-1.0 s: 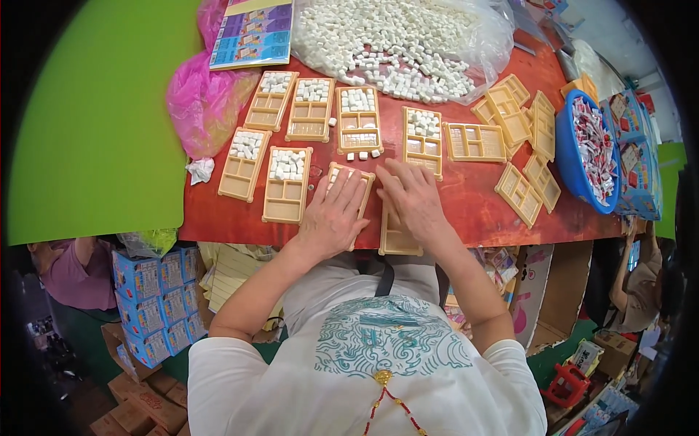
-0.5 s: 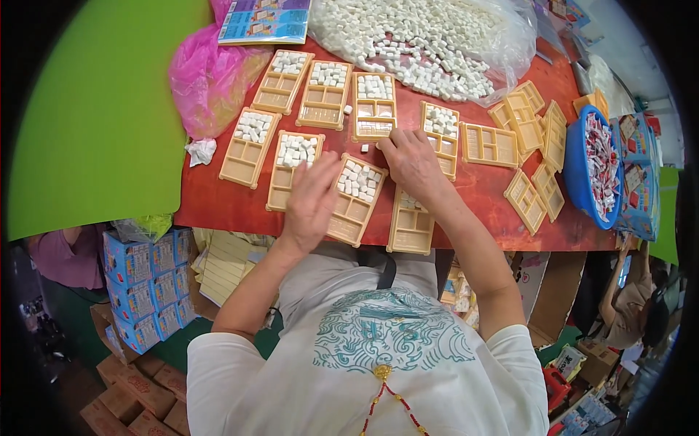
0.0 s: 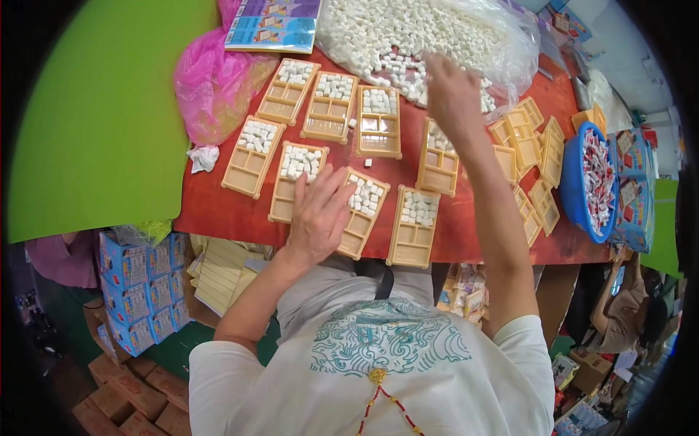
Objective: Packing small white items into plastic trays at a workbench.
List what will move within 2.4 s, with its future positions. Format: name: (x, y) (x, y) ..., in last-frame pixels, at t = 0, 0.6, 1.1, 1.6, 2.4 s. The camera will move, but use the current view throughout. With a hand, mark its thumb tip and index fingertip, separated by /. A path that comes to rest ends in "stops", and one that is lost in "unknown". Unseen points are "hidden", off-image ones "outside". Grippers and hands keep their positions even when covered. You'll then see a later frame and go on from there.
beige plastic compartment tray with white pieces: (358, 213) (358, 213) (359, 214) (355, 208) (348, 226)
left hand: (342, 205)/(349, 182) (340, 221)/(349, 198) (368, 226)/(366, 194) (383, 233)/(378, 192) (296, 179)/(291, 170)
right hand: (435, 83)/(425, 69) (380, 182)/(380, 178) (384, 196)/(383, 188) (339, 162)/(334, 152) (321, 174)/(319, 168)

